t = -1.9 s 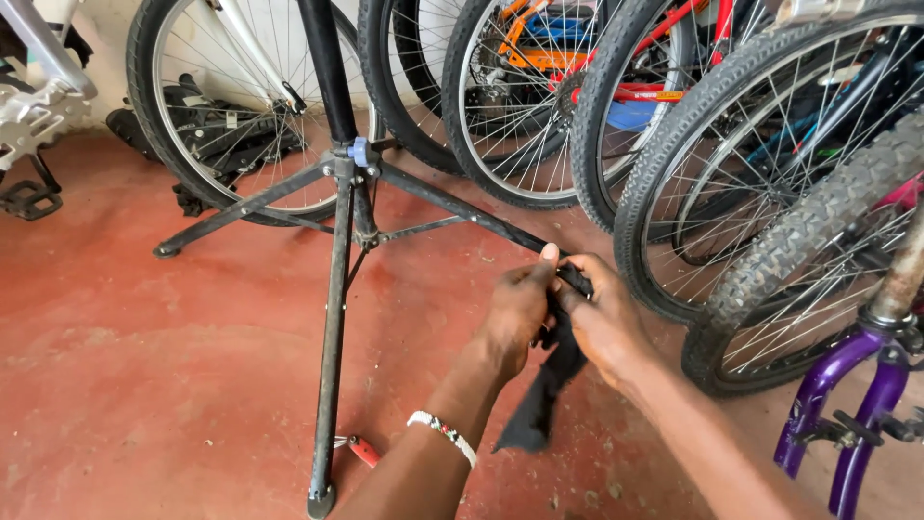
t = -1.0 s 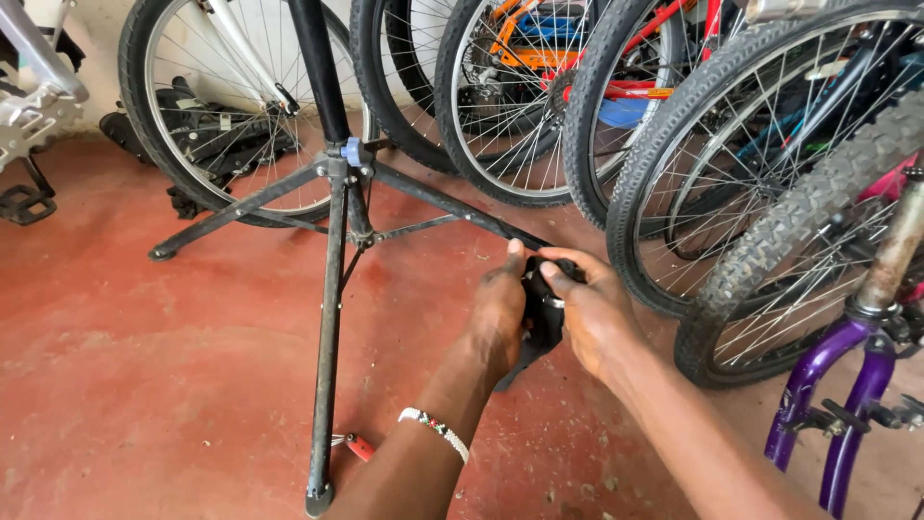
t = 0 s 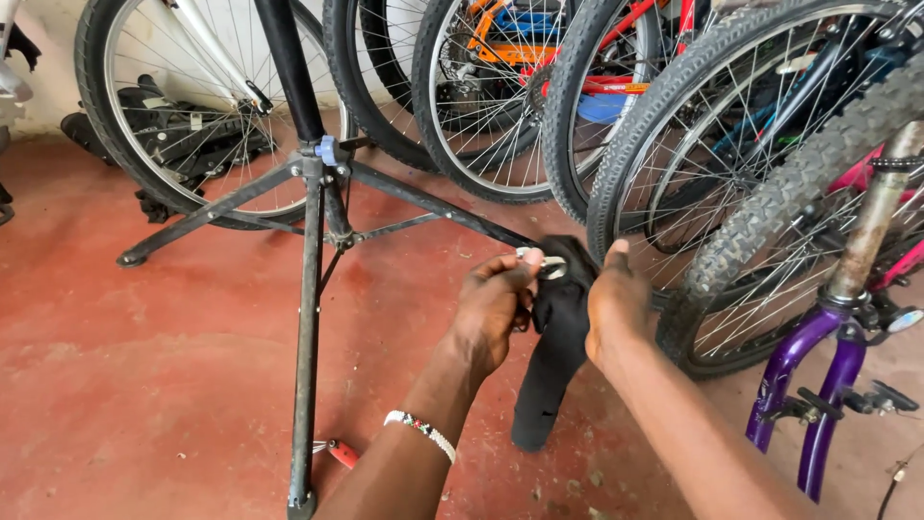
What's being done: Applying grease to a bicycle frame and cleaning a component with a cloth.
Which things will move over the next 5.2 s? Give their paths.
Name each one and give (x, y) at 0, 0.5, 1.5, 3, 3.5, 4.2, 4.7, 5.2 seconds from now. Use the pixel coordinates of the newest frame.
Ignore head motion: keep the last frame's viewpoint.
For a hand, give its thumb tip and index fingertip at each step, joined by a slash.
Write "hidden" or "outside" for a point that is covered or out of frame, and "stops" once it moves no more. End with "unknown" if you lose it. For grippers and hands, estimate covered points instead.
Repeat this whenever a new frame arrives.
black cloth rag: (557, 339) (544, 341) (565, 354) (565, 367) (561, 375) (573, 357) (559, 369) (569, 340)
small metal headset rings and parts: (546, 267) (540, 272) (506, 269) (506, 292) (514, 299) (515, 298) (514, 285) (540, 259)
left hand: (537, 260)/(535, 265) (554, 266)/(549, 273) (484, 231)/(495, 256) (461, 218)/(505, 242) (478, 224)/(525, 253) (475, 238)/(519, 264) (504, 238)/(526, 259) (539, 254)/(537, 263)
right hand: (611, 235)/(597, 261) (546, 246)/(544, 273) (543, 279)/(534, 283) (510, 303)/(500, 278) (515, 316)/(516, 290) (514, 298)/(513, 276) (528, 267)/(533, 266) (578, 243)/(591, 252)

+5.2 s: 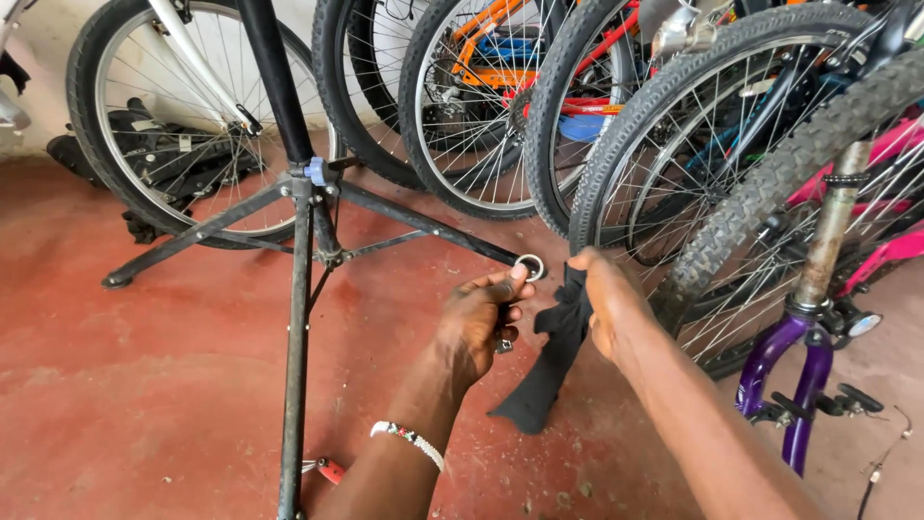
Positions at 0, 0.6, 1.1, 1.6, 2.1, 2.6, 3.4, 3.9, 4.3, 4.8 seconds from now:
black cloth rag: (556, 350) (545, 333) (520, 371) (517, 342) (504, 362) (518, 368) (504, 297) (522, 340) (517, 350) (525, 340)
small metal headset rings and parts: (525, 272) (529, 283) (523, 291) (518, 299) (513, 307) (508, 315) (539, 277) hidden hidden hidden
left hand: (524, 267)/(523, 276) (533, 273)/(532, 283) (520, 283)/(516, 291) (503, 268)/(517, 285) (502, 265)/(514, 284) (520, 263)/(514, 293) (510, 293)/(502, 272) (507, 267)/(515, 276) (523, 277)/(523, 267) (530, 269)/(526, 266)
right hand: (562, 255)/(575, 264) (571, 242)/(567, 260) (525, 276)/(530, 283) (515, 259)/(515, 264) (519, 282)/(514, 287) (530, 283)/(543, 302) (544, 292)/(544, 294) (533, 278)/(530, 271) (543, 283)/(530, 280) (542, 282)/(532, 272)

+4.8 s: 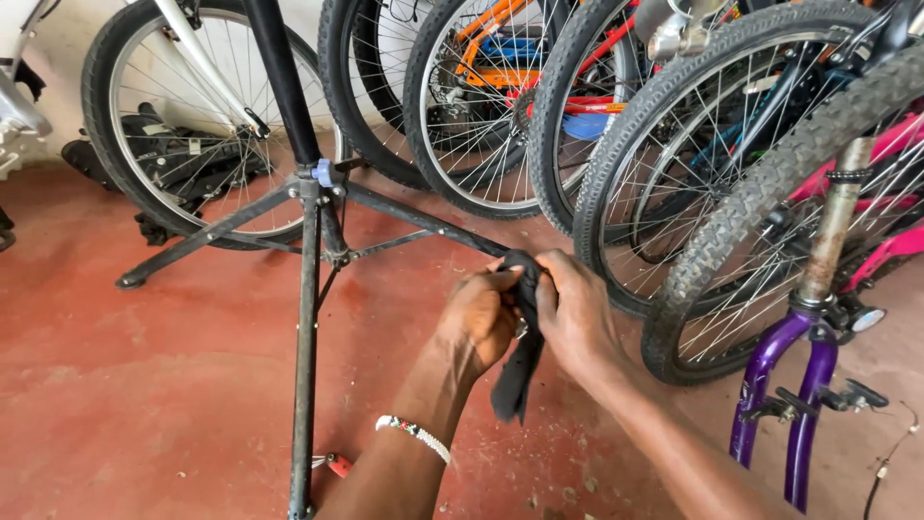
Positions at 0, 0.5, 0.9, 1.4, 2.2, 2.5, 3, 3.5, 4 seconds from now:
black cloth rag: (524, 335) (498, 325) (517, 343) (524, 331) (521, 326) (497, 347) (493, 317) (498, 310) (489, 304)
small metal headset rings and parts: hidden hidden hidden hidden hidden hidden (524, 262) (520, 279) (517, 294)
left hand: (528, 265)/(524, 261) (486, 258)/(485, 259) (538, 281)/(533, 273) (524, 267)/(537, 297) (539, 256)/(528, 277) (496, 263)/(507, 280) (450, 248)/(477, 269) (460, 232)/(498, 243) (450, 232)/(476, 256)
right hand: (540, 277)/(530, 267) (510, 271)/(506, 279) (548, 254)/(557, 290) (534, 258)/(524, 255) (540, 245)/(533, 251) (512, 260)/(516, 252) (530, 262)/(534, 247) (523, 281)/(518, 269) (523, 272)/(517, 279)

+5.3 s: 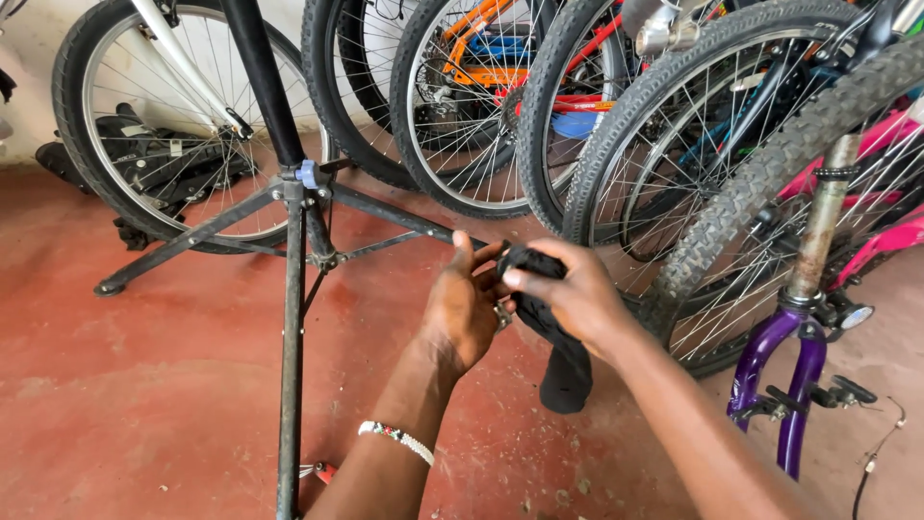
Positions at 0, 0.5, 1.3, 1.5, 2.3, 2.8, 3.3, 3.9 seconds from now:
black cloth rag: (554, 325) (536, 338) (529, 342) (531, 355) (523, 353) (509, 361) (530, 345) (437, 342)
small metal headset rings and parts: (505, 272) (505, 269) (507, 273) (498, 270) (501, 271) (513, 264) (485, 283) hidden
left hand: (458, 233)/(498, 249) (494, 262)/(499, 258) (498, 254)/(504, 259) (484, 248)/(492, 252) (497, 254)/(496, 246) (507, 262)/(501, 251) (476, 261)/(493, 273) (426, 317)/(437, 311)
right hand: (490, 285)/(500, 260) (518, 253)/(522, 247) (517, 240)/(521, 249) (526, 263)/(543, 264) (509, 266)/(509, 281) (511, 279)/(512, 287) (531, 270)/(531, 276) (439, 334)/(431, 295)

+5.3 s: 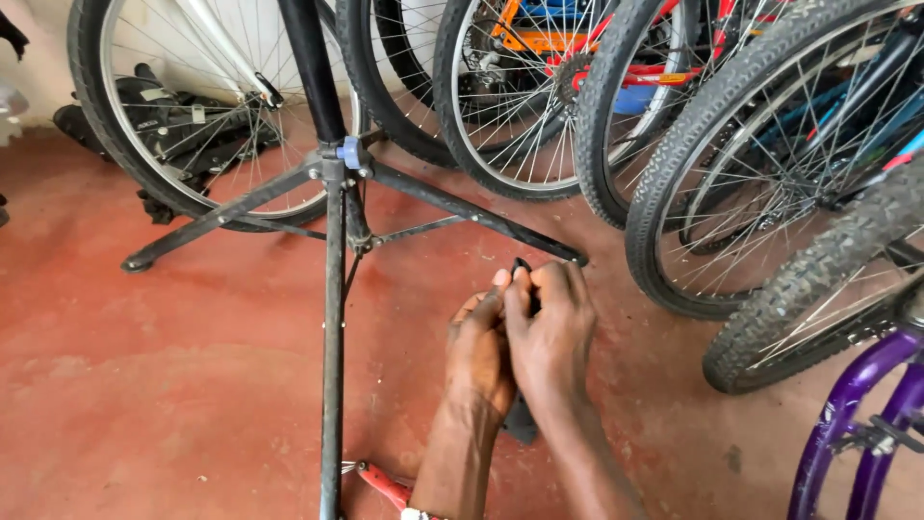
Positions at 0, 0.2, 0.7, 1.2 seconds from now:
black cloth rag: (517, 390) (521, 370) (503, 377) (509, 377)
left hand: (501, 276)/(504, 305) (511, 271)/(516, 293) (485, 286)/(503, 289) (493, 289)/(515, 291)
right hand: (520, 269)/(528, 296) (537, 266)/(534, 285) (506, 288)/(502, 263) (520, 274)/(518, 267)

